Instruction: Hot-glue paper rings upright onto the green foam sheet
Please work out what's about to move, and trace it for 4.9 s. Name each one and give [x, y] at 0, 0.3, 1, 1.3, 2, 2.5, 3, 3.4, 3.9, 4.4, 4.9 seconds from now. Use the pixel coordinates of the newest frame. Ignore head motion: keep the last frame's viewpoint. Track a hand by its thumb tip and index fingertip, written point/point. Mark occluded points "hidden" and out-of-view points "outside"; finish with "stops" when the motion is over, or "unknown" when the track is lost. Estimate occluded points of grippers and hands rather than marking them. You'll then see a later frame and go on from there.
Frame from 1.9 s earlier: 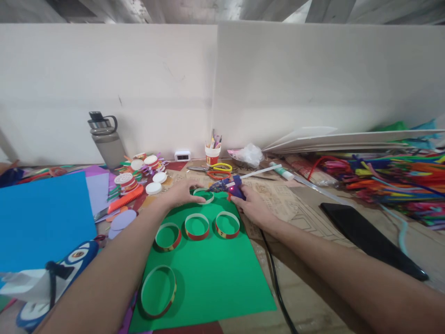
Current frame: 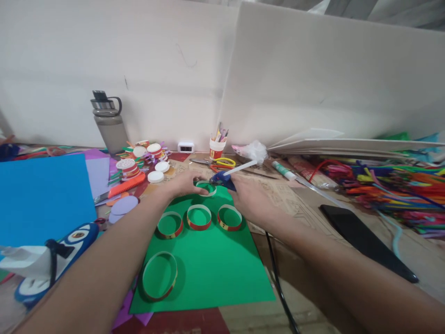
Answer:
right hand: [227, 189]/[222, 179] [226, 189]/[222, 180] [226, 189]/[222, 180] [228, 190]/[224, 182] [230, 196]/[224, 184] [234, 191]/[231, 184] stops

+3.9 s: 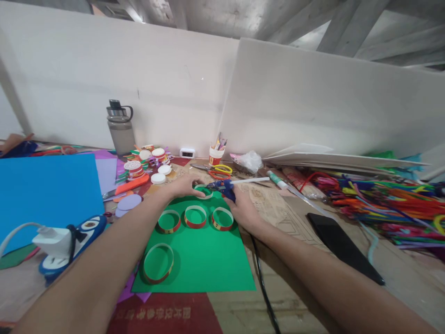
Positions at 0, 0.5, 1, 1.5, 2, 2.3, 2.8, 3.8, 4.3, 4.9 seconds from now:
blue hot glue gun: [225, 187] [226, 188] [225, 186] [226, 188] [218, 185] [221, 185] [213, 184] [218, 183] stops
left hand: [206, 197]/[205, 186] [206, 197]/[206, 186] [205, 196]/[205, 185] [206, 196]/[206, 185] [205, 196]/[204, 185] [205, 196]/[203, 187] [206, 196]/[201, 187] [205, 196]/[203, 187] [206, 196]/[204, 186] [193, 187]/[193, 185]
right hand: [225, 196]/[225, 187] [226, 197]/[226, 188] [225, 196]/[225, 189] [226, 196]/[225, 188] [221, 194]/[219, 187] [223, 193]/[223, 187] [217, 193]/[216, 185] [224, 195]/[219, 185] unknown

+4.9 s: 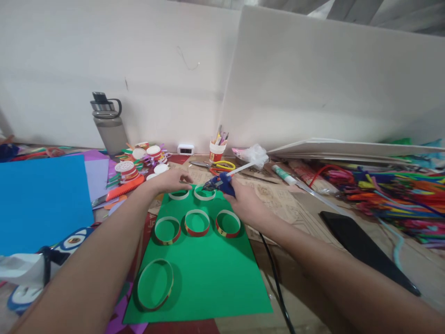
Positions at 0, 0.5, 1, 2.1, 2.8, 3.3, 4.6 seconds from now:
blue hot glue gun: [222, 183] [230, 179] [235, 180] [242, 180] [241, 181] [252, 170] [245, 176]
green foam sheet: [200, 254] [201, 256] [207, 260] [208, 267] [211, 274] [225, 227] [224, 230]
red and white paper ring: [204, 193] [206, 193] [204, 194] [202, 200] [200, 204] [194, 187] [192, 191]
left hand: [193, 188]/[193, 185] [196, 188]/[194, 188] [193, 186]/[189, 187] [193, 190]/[190, 190] [187, 200]/[187, 197] [183, 188]/[179, 187] [194, 199]/[201, 180]
right hand: [226, 193]/[224, 186] [228, 190]/[227, 186] [229, 189]/[231, 188] [232, 186]/[236, 186] [232, 187]/[235, 186] [242, 177]/[245, 174] [236, 185]/[239, 183]

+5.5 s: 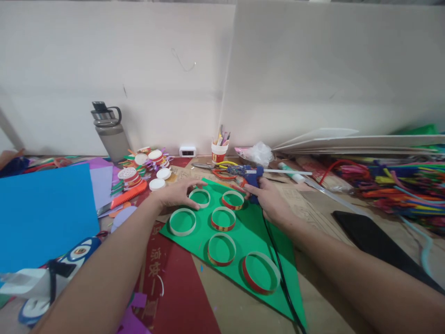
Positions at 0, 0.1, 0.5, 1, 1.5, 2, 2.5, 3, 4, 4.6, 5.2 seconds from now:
blue hot glue gun: [252, 175] [252, 175] [250, 177] [249, 178] [248, 179] [251, 174] [250, 175] [251, 175] [243, 183] stops
green foam sheet: [238, 238] [241, 240] [244, 241] [244, 242] [244, 242] [243, 241] [230, 232] [245, 243] stops
red and white paper ring: [200, 199] [200, 200] [200, 203] [200, 204] [201, 204] [201, 201] [192, 198] [195, 211] stops
left hand: [199, 209]/[206, 184] [200, 208]/[207, 183] [194, 210]/[201, 195] [197, 215]/[205, 195] [202, 215]/[207, 197] [204, 216]/[209, 194] [197, 208]/[199, 193] [199, 203]/[197, 200] [208, 216]/[202, 207] [209, 217]/[204, 208] [190, 201]/[188, 203]
right hand: [243, 184]/[247, 183] [243, 184]/[247, 182] [242, 186]/[246, 184] [241, 187]/[246, 186] [241, 188]/[245, 186] [242, 184]/[248, 182] [242, 184]/[247, 182] [242, 185]/[246, 183] [235, 193]/[240, 190] stops

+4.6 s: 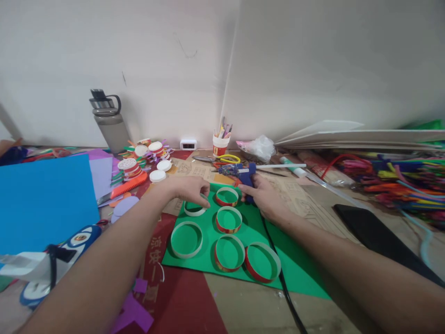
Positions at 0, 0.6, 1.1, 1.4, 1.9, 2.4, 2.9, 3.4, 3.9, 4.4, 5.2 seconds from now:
blue hot glue gun: [245, 173] [246, 174] [255, 185] [256, 175] [267, 183] [265, 176] [274, 181] [263, 183] [266, 183] [269, 187] [235, 162]
green foam sheet: [245, 234] [245, 234] [245, 247] [245, 247] [247, 254] [247, 257] [248, 261] [249, 281] [252, 276] [218, 239] [216, 242]
red and white paper ring: [195, 206] [195, 204] [202, 202] [202, 201] [207, 200] [208, 200] [211, 202] [202, 216] [206, 213] [204, 183] [205, 186]
left hand: [209, 208]/[204, 199] [190, 192]/[188, 195] [193, 185]/[194, 188] [195, 189]/[193, 194] [203, 184]/[210, 183] [182, 208]/[180, 204] [194, 201]/[195, 202] [191, 208]/[187, 209] [201, 212]/[193, 210] [203, 178]/[199, 179] [209, 193]/[209, 180]
right hand: [236, 184]/[241, 181] [239, 185]/[242, 182] [246, 196]/[250, 192] [247, 187]/[250, 183] [255, 194]/[260, 193] [256, 189]/[259, 187] [263, 193]/[266, 190] [257, 198]/[259, 190] [259, 196]/[262, 191] [257, 198]/[262, 194] [233, 173]/[236, 169]

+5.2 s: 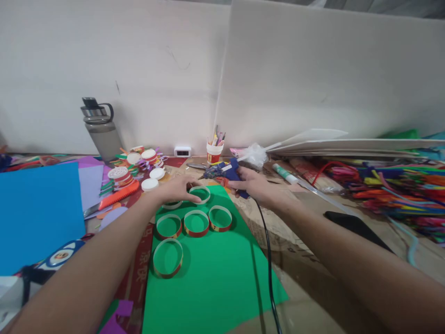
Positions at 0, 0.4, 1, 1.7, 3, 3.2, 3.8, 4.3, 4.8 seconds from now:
blue hot glue gun: [228, 172] [221, 166] [216, 169] [213, 176] stops
right hand: [226, 183]/[229, 178] [226, 178]/[224, 173] [224, 179]/[223, 176] [219, 186]/[220, 184] [222, 185]/[222, 182] [222, 186]/[224, 183] stops

